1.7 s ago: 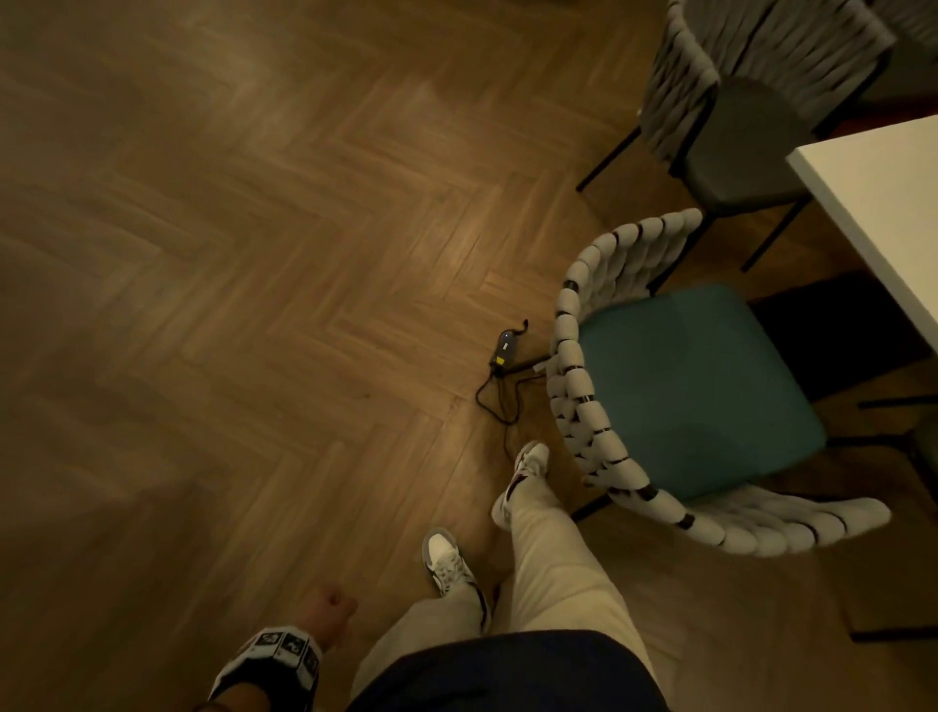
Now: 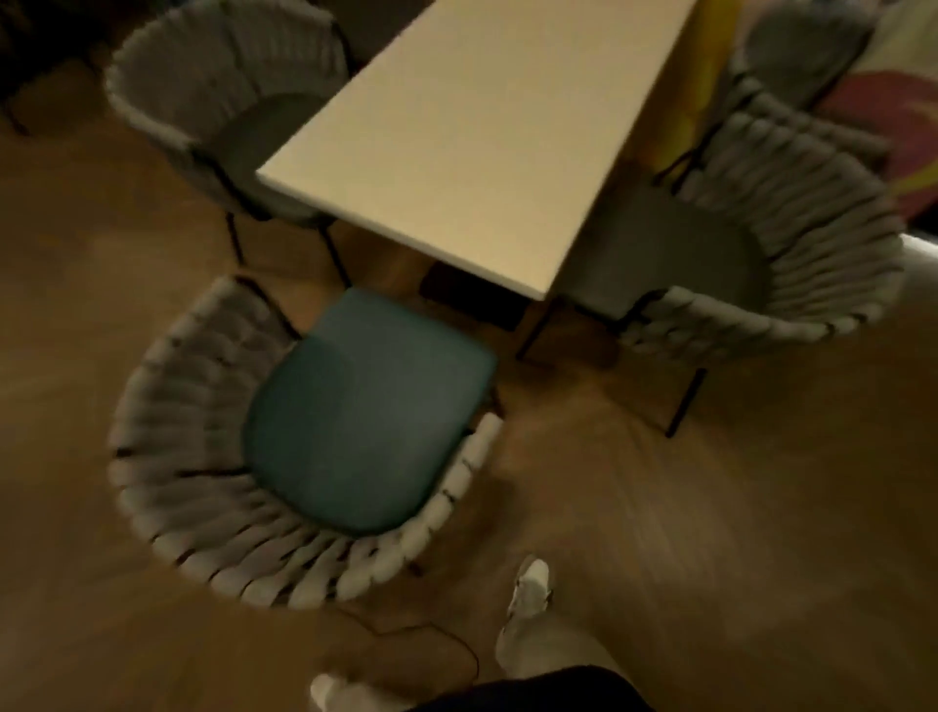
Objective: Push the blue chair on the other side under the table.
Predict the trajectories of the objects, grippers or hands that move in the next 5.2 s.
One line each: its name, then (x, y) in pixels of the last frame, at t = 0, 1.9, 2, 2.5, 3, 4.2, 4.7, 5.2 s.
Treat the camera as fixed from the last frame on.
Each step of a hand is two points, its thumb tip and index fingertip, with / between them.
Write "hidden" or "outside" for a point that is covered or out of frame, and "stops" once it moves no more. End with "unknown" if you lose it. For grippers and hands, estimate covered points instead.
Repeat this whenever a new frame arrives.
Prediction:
blue-seat woven chair: (806, 56) (806, 56) (806, 56) (887, 70) (875, 93) outside outside outside
gray-seat woven chair: (711, 250) (711, 250) (711, 250) (711, 250) (711, 250) (722, 235) (716, 230) (722, 223)

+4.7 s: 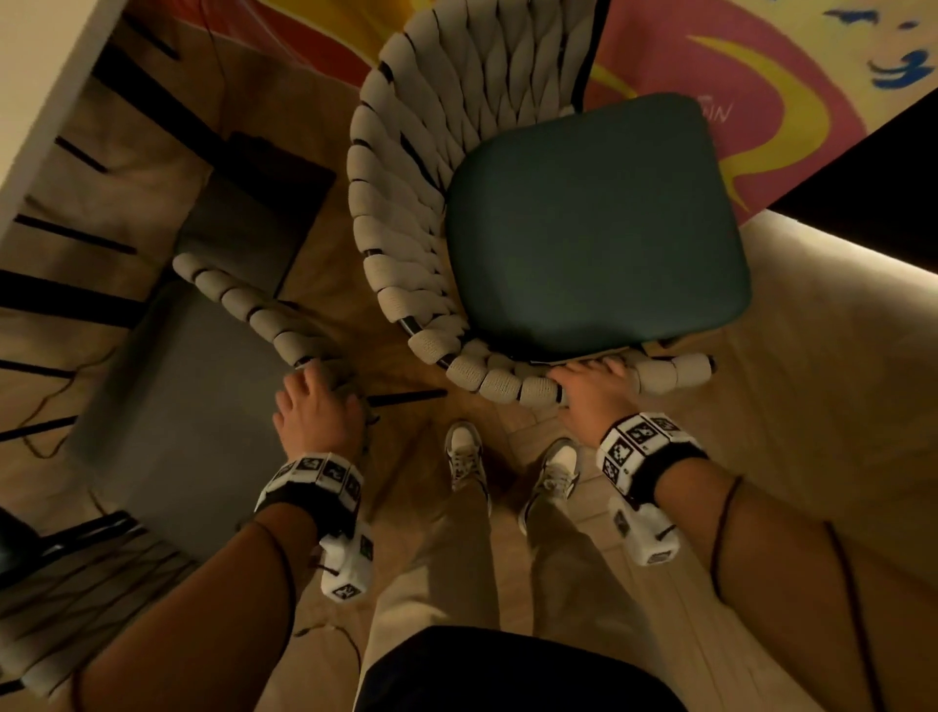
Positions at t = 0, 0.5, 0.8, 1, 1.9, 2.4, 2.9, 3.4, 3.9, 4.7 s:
blue-seat woven chair: (564, 228) (595, 262) (600, 270) (596, 276) (564, 272) (500, 235) (422, 150) (378, 113) (358, 122) (347, 78)
left hand: (353, 397)/(319, 369) (427, 253)/(389, 228) (436, 255)/(408, 238) (426, 285)/(394, 274) (400, 338)/(366, 355) (389, 336)/(361, 353) (378, 311)/(380, 341) (365, 272)/(380, 305) (302, 253)/(281, 286) (314, 229)/(296, 265)
right hand: (558, 408)/(543, 374) (693, 457)/(723, 430) (601, 449)/(601, 452) (609, 453)/(605, 462) (632, 407)/(646, 417) (625, 345)/(644, 343) (572, 199)/(587, 181) (508, 161)/(549, 153) (505, 176)/(532, 172) (490, 106)/(515, 102)

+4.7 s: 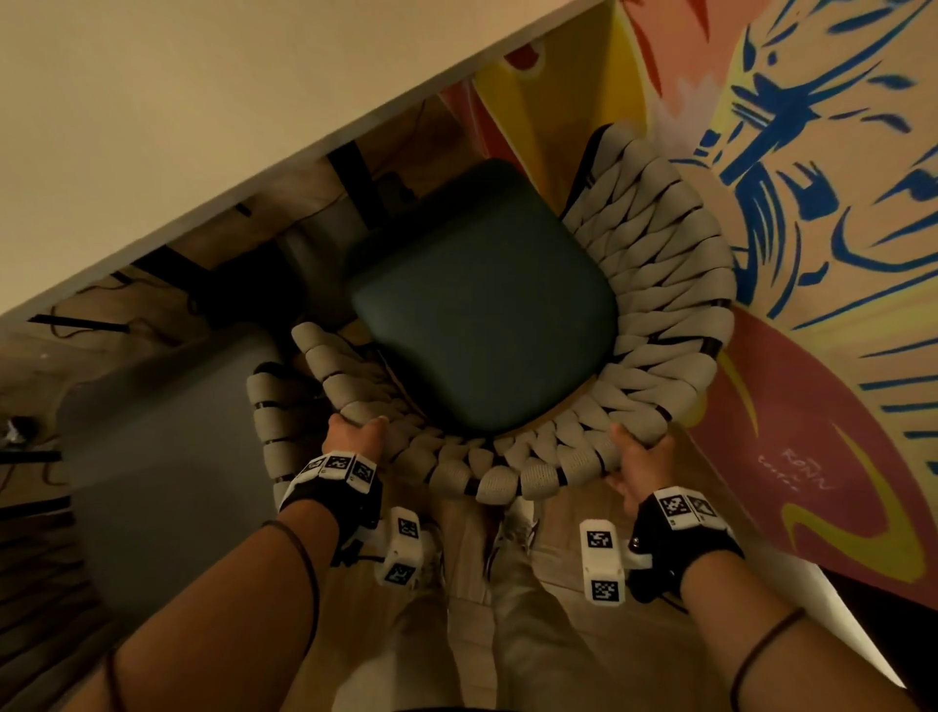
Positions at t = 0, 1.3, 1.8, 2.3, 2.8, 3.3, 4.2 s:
blue-seat woven chair: (501, 320) (498, 291) (501, 290) (504, 285) (503, 286) (501, 294) (335, 389)
gray-seat woven chair: (161, 477) (161, 477) (161, 477) (161, 477) (161, 477) (161, 477) (177, 531)
left hand: (389, 412)/(354, 419) (381, 380)/(354, 388) (381, 379)/(353, 385) (388, 373)/(362, 380) (390, 373)/(365, 381) (382, 377)/(368, 387) outside
right hand: (612, 425)/(637, 422) (635, 381)/(651, 386) (627, 371)/(648, 382) (637, 371)/(657, 375) (642, 370)/(664, 372) (622, 387)/(628, 384) (234, 670)/(284, 645)

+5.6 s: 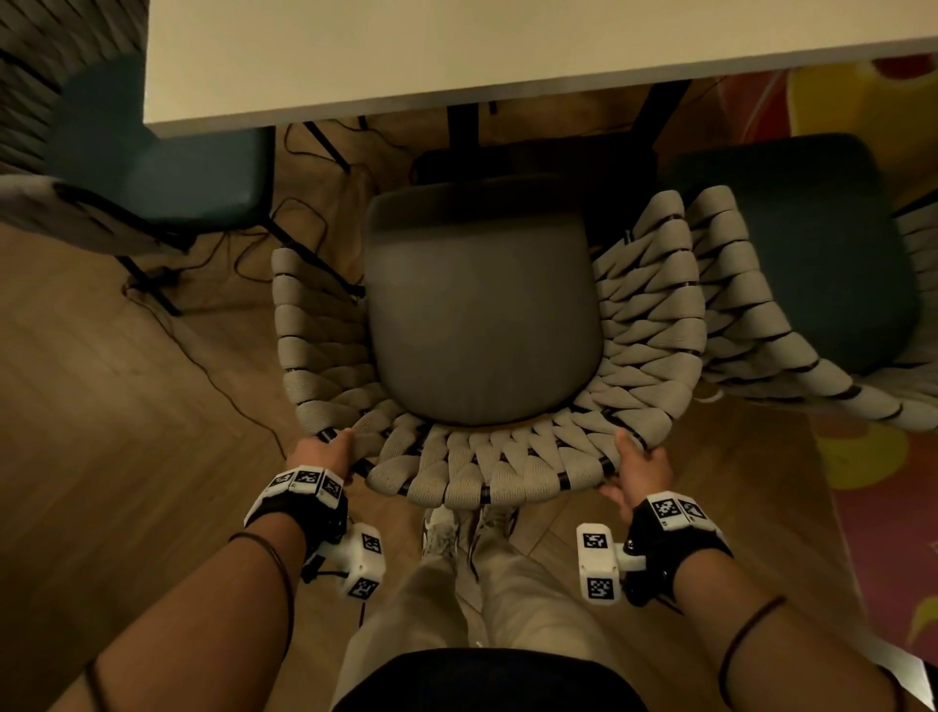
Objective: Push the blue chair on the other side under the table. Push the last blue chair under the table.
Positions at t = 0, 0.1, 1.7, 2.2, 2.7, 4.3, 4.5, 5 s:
gray-seat woven chair: (487, 330) (484, 335) (325, 243) stops

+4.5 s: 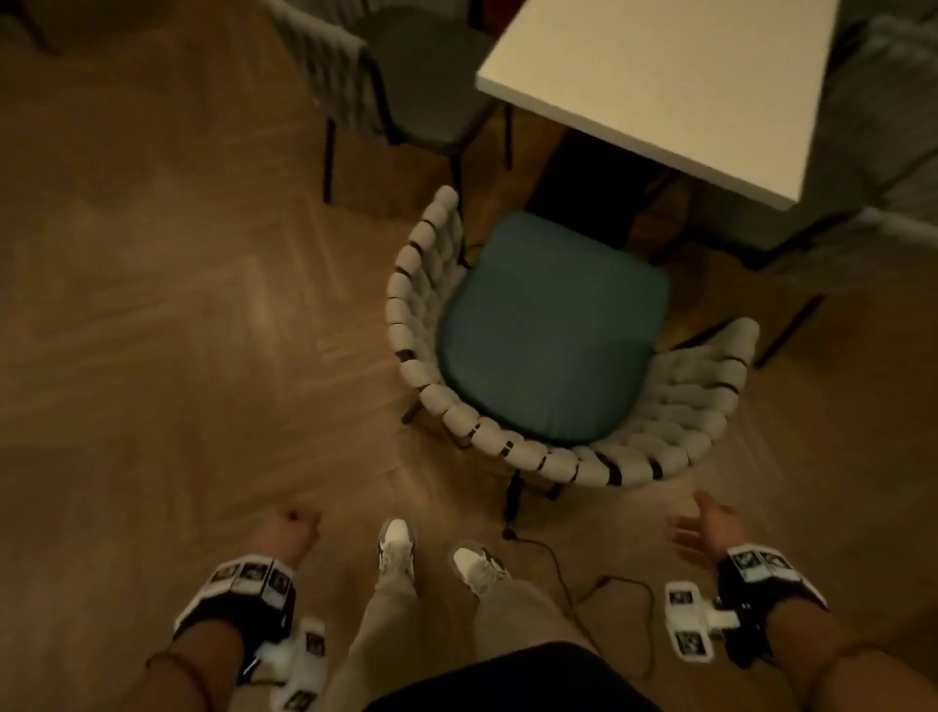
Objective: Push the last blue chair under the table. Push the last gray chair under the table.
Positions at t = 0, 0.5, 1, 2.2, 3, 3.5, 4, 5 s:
blue-seat woven chair: (550, 349) (550, 349) (529, 350) (515, 325) (517, 335) (547, 323) stops
left hand: (314, 518)/(316, 537) (397, 351)/(376, 349) (412, 351)/(396, 355) (409, 319)/(385, 325) (409, 320)/(394, 326) (400, 320)/(391, 327) (137, 395)/(131, 405) unknown
right hand: (694, 495)/(685, 506) (624, 461)/(636, 456) (624, 451)/(631, 447) (604, 399)/(616, 396) (601, 413)/(613, 405) (602, 406)/(610, 413) unknown

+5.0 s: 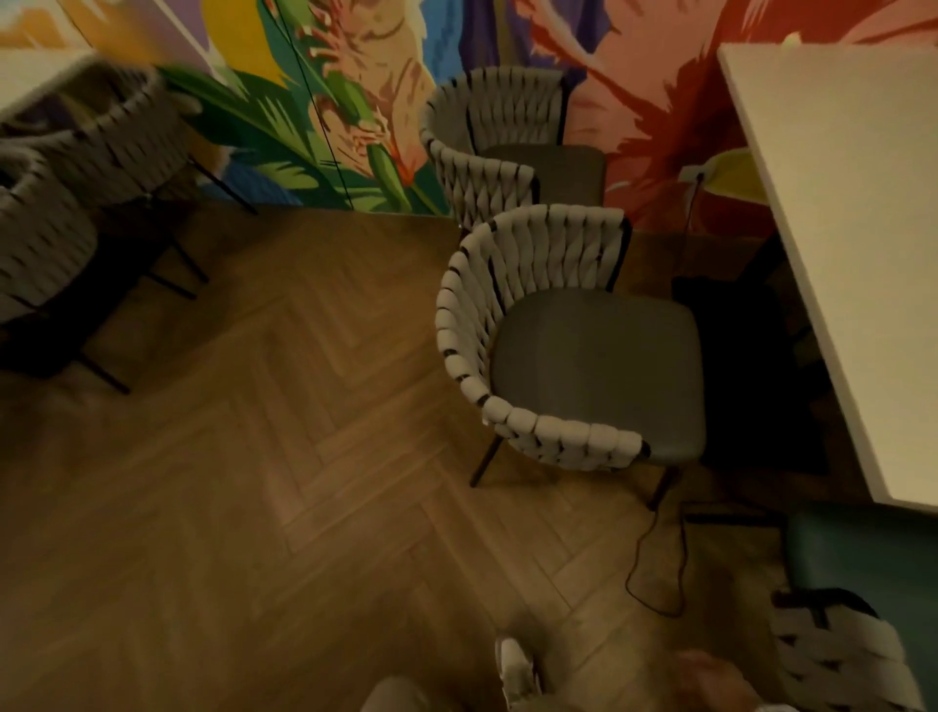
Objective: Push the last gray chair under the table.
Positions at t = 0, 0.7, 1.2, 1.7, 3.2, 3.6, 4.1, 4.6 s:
gray-seat woven chair: (572, 360) (572, 360) (572, 360) (572, 360) (614, 328) stops

